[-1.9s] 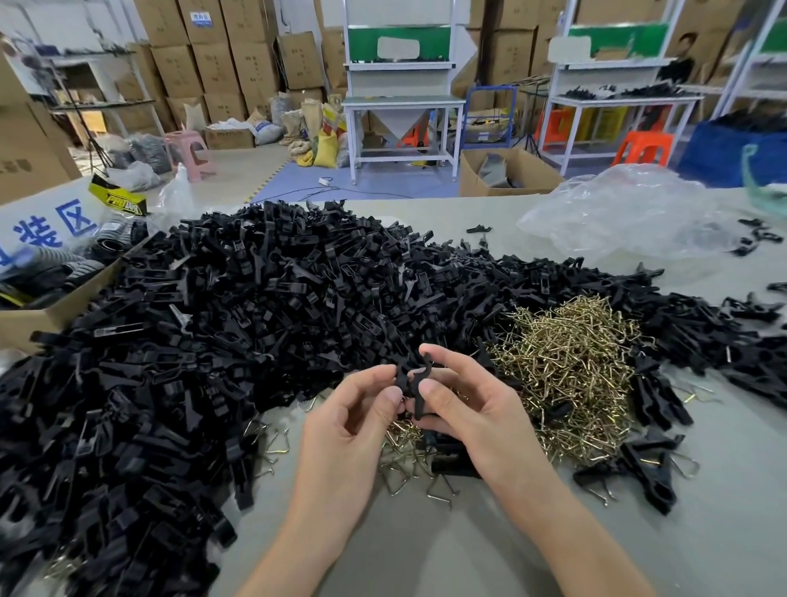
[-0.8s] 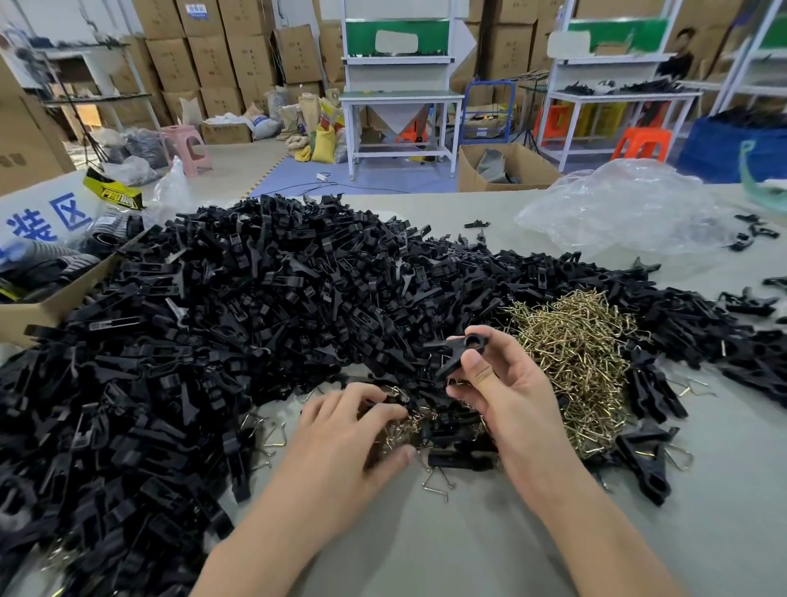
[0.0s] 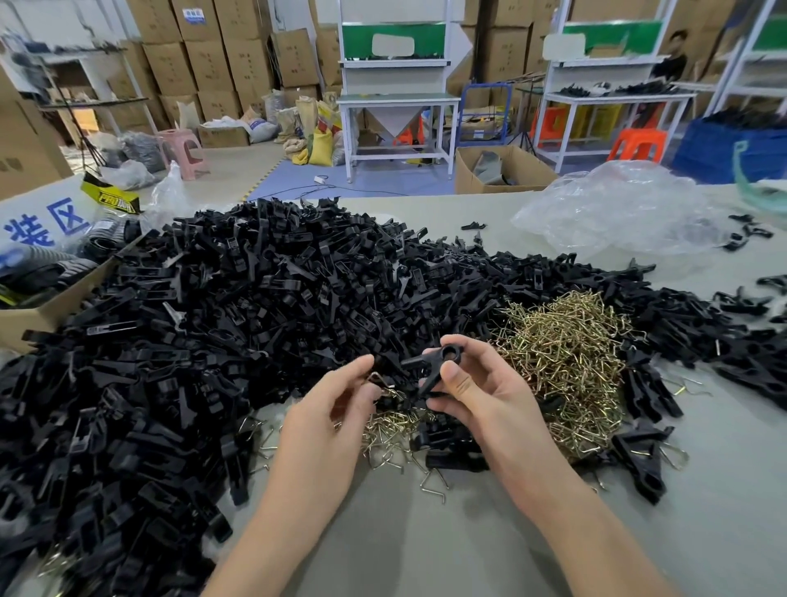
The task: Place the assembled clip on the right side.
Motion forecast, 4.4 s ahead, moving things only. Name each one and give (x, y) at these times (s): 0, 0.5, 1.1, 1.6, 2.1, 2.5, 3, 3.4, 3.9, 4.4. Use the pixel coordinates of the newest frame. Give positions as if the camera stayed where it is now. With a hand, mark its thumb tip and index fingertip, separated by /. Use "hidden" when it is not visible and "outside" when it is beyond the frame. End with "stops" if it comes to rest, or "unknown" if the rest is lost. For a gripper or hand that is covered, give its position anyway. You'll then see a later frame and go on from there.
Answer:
black plastic clip: (433, 364) (411, 373) (408, 373) (404, 375) (405, 381) (407, 387) (405, 393) (398, 396) (399, 397) (405, 402)
brass wire spring: (379, 382) (387, 377) (381, 374) (382, 376) (393, 391) hidden hidden hidden hidden hidden
left hand: (372, 388)/(385, 363) (391, 387)/(406, 384) (383, 382)/(393, 376) (384, 384)/(391, 378) (391, 383)/(412, 386) (407, 396)/(422, 368) (401, 395)/(427, 365) (387, 385)/(420, 362) (385, 398)/(418, 357) (392, 405)/(417, 382)
right hand: (443, 366)/(437, 339) (421, 380)/(415, 350) (423, 383)/(417, 354) (418, 386)/(410, 357) (418, 377)/(407, 351) (426, 374)/(403, 354) (420, 386)/(395, 367) (419, 389)/(393, 372) stops

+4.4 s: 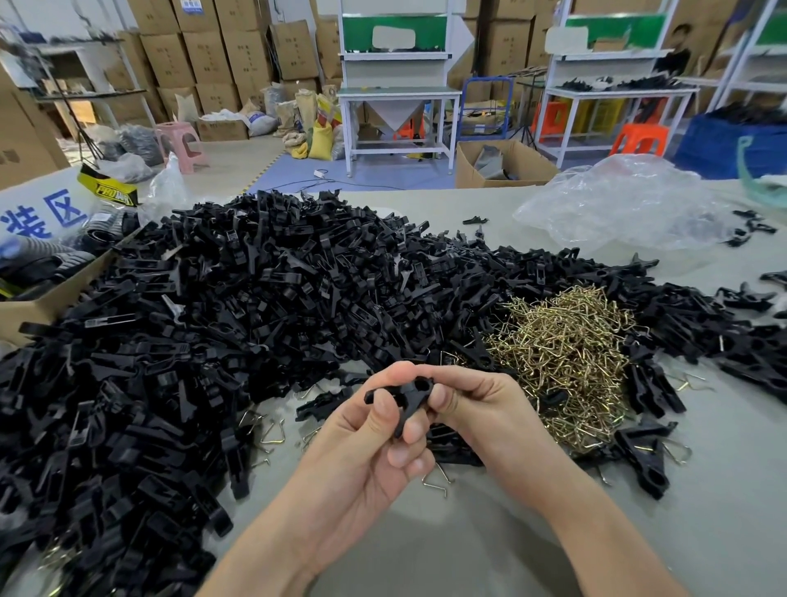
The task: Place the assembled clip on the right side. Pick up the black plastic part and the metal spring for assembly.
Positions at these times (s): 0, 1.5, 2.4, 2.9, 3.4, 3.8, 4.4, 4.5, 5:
black plastic clip: (407, 396) (656, 344) hidden hidden hidden hidden hidden hidden hidden
black plastic clip half: hidden hidden hidden (425, 392) (436, 369) (433, 354) (428, 363) (427, 362) (415, 373)
black plastic clip half: hidden hidden hidden hidden (329, 358) (339, 373) (361, 359) (372, 360) (379, 362)
left hand: (395, 399)/(419, 376) (646, 355)/(648, 371) (391, 425)/(365, 381) (360, 398)/(376, 380) (334, 368)/(337, 332) (348, 376)/(348, 333) (377, 375)/(375, 371) (374, 370)/(382, 363) (375, 385)/(374, 351)
right hand: (426, 385)/(400, 368) (665, 366)/(657, 338) (453, 416)/(443, 369) (416, 396)/(414, 378) (429, 377)/(422, 342) (438, 371)/(429, 339) (398, 394)/(402, 360) (400, 392)/(400, 363) (395, 390)/(384, 376)

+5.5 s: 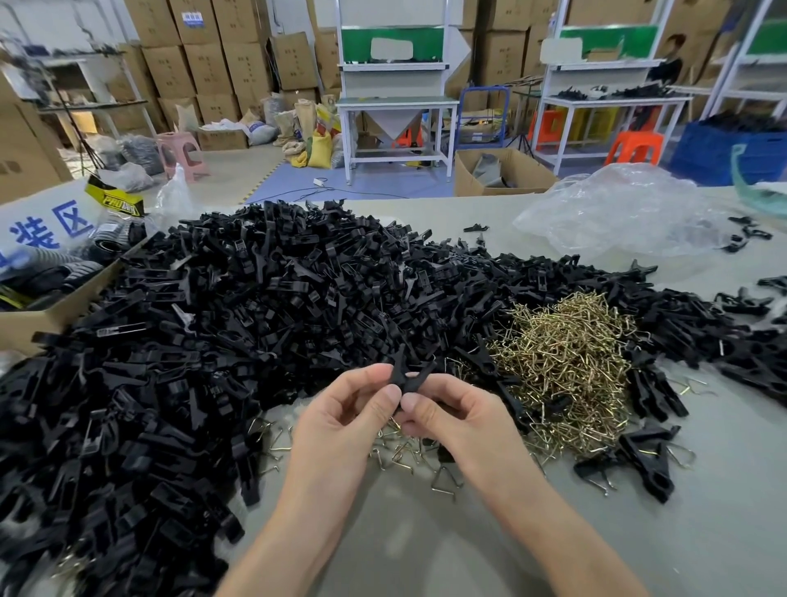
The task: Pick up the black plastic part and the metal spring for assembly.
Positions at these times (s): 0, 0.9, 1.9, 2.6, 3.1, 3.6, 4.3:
black plastic clip half: (417, 379) (423, 375) (437, 352) (416, 366) (419, 382) (415, 384) (408, 402)
black plastic clip half: (398, 369) (410, 373) (433, 343) (413, 358) (411, 375) (407, 376) (398, 395)
brass wire spring: hidden hidden (395, 379) (394, 395) (380, 372) (386, 377) hidden
left hand: (397, 393)/(393, 365) (390, 396)/(410, 375) (384, 381)/(393, 388) (409, 400)/(418, 388) (378, 380)/(385, 381) (385, 388)/(398, 388) (404, 398)/(420, 404)
right hand: (399, 397)/(392, 382) (411, 396)/(394, 376) (431, 372)/(420, 352) (413, 391)/(406, 369) (420, 400)/(415, 364) (418, 401)/(411, 371) (420, 411)/(398, 385)

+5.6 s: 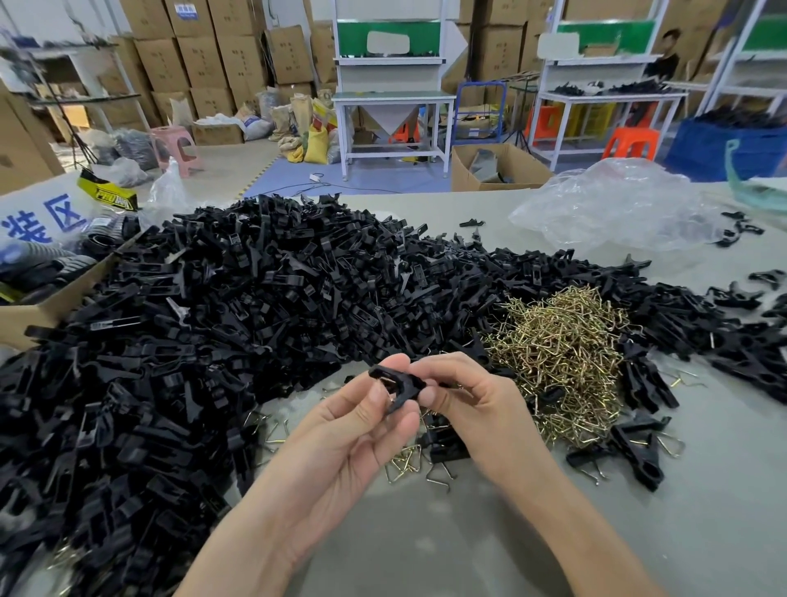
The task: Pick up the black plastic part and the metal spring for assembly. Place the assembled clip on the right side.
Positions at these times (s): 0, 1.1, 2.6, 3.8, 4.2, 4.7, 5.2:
black plastic clip half: (401, 385) (402, 398) (400, 408) hidden hidden hidden hidden
black plastic clip half: (391, 377) (392, 388) (389, 396) hidden hidden hidden hidden
left hand: (388, 398)/(410, 367) (403, 376)/(420, 372) (409, 400)/(419, 385) (603, 415)/(614, 406) (329, 408)/(334, 413) (370, 404)/(364, 369) (366, 399)/(368, 394)
right hand: (415, 393)/(408, 372) (419, 398)/(396, 372) (406, 408)/(391, 376) (742, 406)/(754, 355) (444, 378)/(433, 337) (396, 405)/(398, 390) (403, 390)/(392, 386)

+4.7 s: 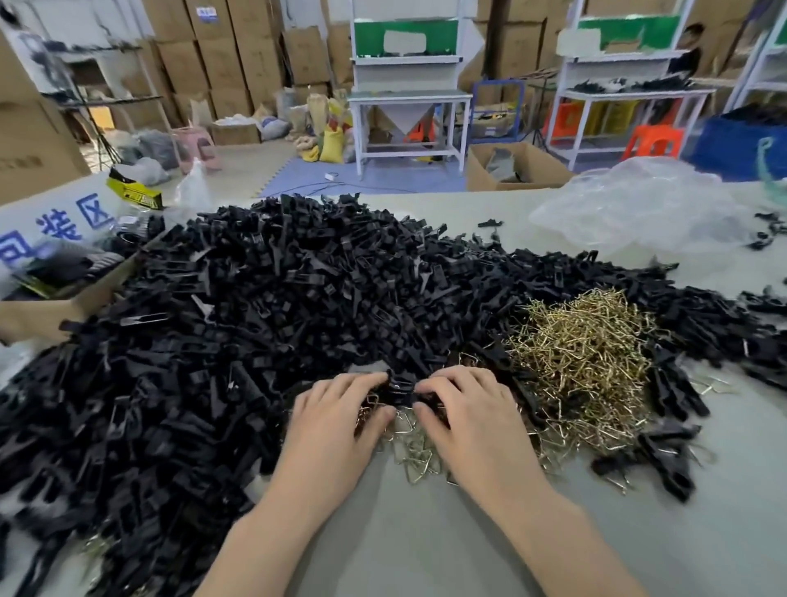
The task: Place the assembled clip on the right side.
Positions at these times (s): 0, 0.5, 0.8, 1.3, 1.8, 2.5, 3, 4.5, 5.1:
black plastic clip half: hidden (415, 388) (442, 373) (456, 374) (433, 378) (426, 377) (417, 380) (419, 405) (467, 362)
black plastic clip half: hidden (387, 390) (377, 365) (377, 351) (396, 368) (411, 380) (402, 377) (408, 394) (461, 352)
left hand: (390, 405)/(384, 371) (387, 400)/(389, 396) (377, 377)/(372, 374) (368, 377)/(381, 349) (377, 379)/(395, 353) (413, 397)/(416, 380) (399, 391)/(403, 354) (390, 403)/(419, 379) (448, 471)/(437, 429)
right hand: (416, 407)/(418, 392) (424, 393)/(413, 389) (451, 359)/(441, 353) (479, 347)/(452, 348) (429, 388)/(423, 362) (422, 393)/(411, 358) (414, 402)/(404, 366) (413, 402)/(404, 369) (470, 361)/(464, 344)

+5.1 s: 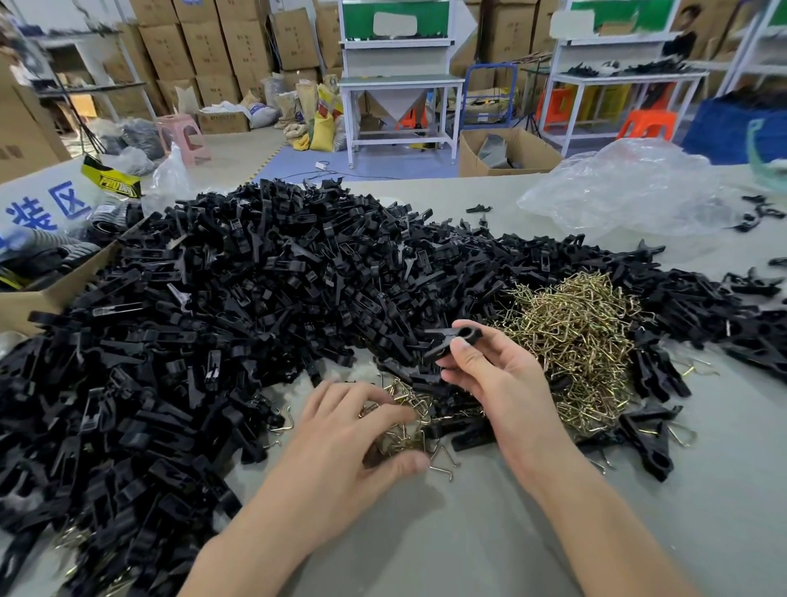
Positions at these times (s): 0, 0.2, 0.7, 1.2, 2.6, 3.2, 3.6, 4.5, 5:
black plastic clip half: (450, 345) (449, 345) (447, 346) (446, 346) (412, 364) (414, 363) (414, 359) (407, 373) (410, 372)
black plastic clip half: (444, 335) (443, 335) (441, 336) (439, 336) (397, 354) (399, 353) (401, 346) (392, 362) (393, 362)
brass wire spring: hidden hidden (369, 373) (374, 377) (382, 382) (379, 380) (365, 358) (388, 381) (391, 376)
left hand: (429, 453)/(420, 413) (429, 450)/(420, 431) (365, 377)/(382, 372) (367, 376)/(379, 372) (382, 394)/(381, 404) (371, 377)/(382, 367) (360, 366)/(371, 366) (385, 384)/(391, 401) (396, 388)/(392, 372)
right hand: (453, 344)/(447, 327) (452, 344)/(446, 327) (448, 344)/(443, 328) (447, 345)/(442, 327) (418, 358)/(397, 338) (419, 355)/(396, 339) (424, 361)/(405, 334) (414, 372)/(389, 350) (415, 368)/(396, 343)

